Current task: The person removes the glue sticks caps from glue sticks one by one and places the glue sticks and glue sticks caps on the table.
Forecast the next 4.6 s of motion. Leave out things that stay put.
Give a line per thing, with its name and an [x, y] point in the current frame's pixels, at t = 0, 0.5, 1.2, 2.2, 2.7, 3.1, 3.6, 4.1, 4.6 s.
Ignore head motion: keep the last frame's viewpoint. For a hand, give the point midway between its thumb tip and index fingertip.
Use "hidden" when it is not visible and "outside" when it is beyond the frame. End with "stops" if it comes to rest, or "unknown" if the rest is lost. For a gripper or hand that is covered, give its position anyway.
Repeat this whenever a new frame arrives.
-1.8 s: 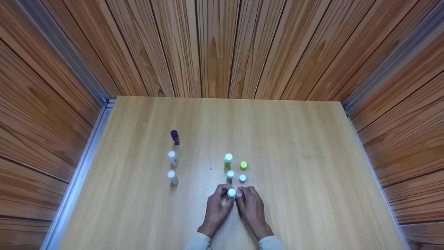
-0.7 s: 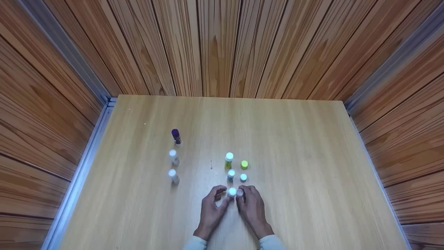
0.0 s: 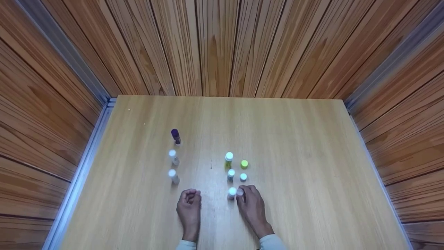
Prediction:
white glue stick: [174, 177] [174, 177] [173, 176] [190, 181] [197, 179] [204, 179] [207, 178] [225, 192] [228, 197]
clear glue stick cap: [172, 173] [172, 173] [172, 173] [186, 179] [193, 174] [202, 174] [207, 173] [228, 187] [236, 195]
left hand: [201, 192] [182, 187] [178, 175] [197, 182] [203, 181] [209, 181] [214, 181] [231, 190] [235, 196]

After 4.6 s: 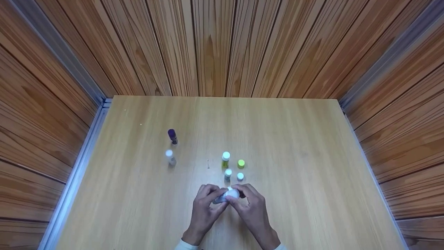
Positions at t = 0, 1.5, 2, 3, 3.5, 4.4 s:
white glue stick: [225, 197] [210, 186] stops
clear glue stick cap: [233, 194] [253, 184] [252, 185] [249, 186] stops
left hand: [232, 195] [217, 186] [217, 184] [216, 184] [217, 184] [208, 185]
right hand: [232, 192] [255, 181] [254, 183] stops

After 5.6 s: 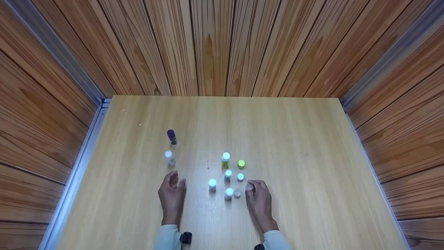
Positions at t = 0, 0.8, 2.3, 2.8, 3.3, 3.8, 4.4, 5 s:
white glue stick: [170, 158] [170, 158] [170, 157] [175, 161] [184, 163] [195, 161] [201, 158] [217, 162]
clear glue stick cap: [169, 154] [169, 154] [169, 154] [173, 158] [183, 159] [196, 158] [207, 155] [224, 161]
left hand: [183, 176] [174, 168] [176, 156] [182, 161] [190, 162] [200, 161] [208, 156] [224, 160]
right hand: [252, 186] [252, 185] [252, 186] [252, 185] [253, 183] [256, 174] [252, 168] [238, 161]

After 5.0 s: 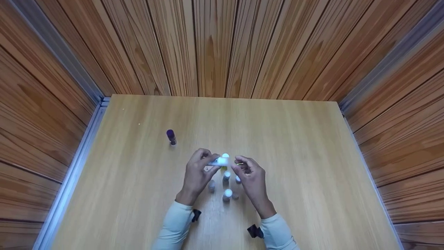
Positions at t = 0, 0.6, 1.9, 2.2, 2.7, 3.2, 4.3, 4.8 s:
white glue stick: [216, 162] [223, 163] [208, 158] [205, 160] [204, 164] [205, 167] stops
clear glue stick cap: [223, 162] [230, 163] [246, 161] [250, 163] [251, 169] [248, 174] stops
left hand: [223, 161] [229, 161] [214, 159] [212, 159] [210, 163] [210, 167] [211, 166] [201, 167]
right hand: [237, 162] [233, 163] [249, 160] [253, 163] [254, 168] [252, 173] stops

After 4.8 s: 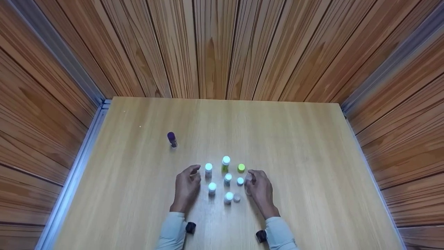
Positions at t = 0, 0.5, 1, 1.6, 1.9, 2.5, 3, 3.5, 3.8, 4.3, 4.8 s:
purple glue stick: [172, 140] [172, 140] [172, 140] [172, 140] [172, 139] [172, 138] [177, 139] [195, 136] [200, 137] [206, 136] [213, 137]
left hand: [202, 170] [181, 164] [173, 150] [175, 145] [176, 143] [177, 138] [184, 138] [202, 137] [207, 137] [213, 136] [219, 137]
right hand: [252, 176] [252, 176] [252, 176] [252, 177] [252, 177] [252, 176] [252, 176] [258, 160] [256, 150] [246, 140] [230, 135]

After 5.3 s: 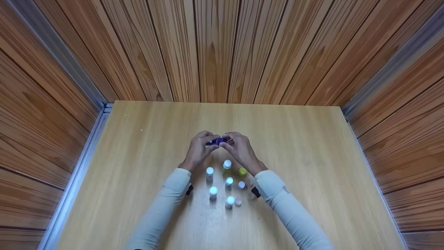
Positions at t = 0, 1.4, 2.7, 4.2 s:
right hand: [224, 141] [225, 144] [226, 146] [226, 150]

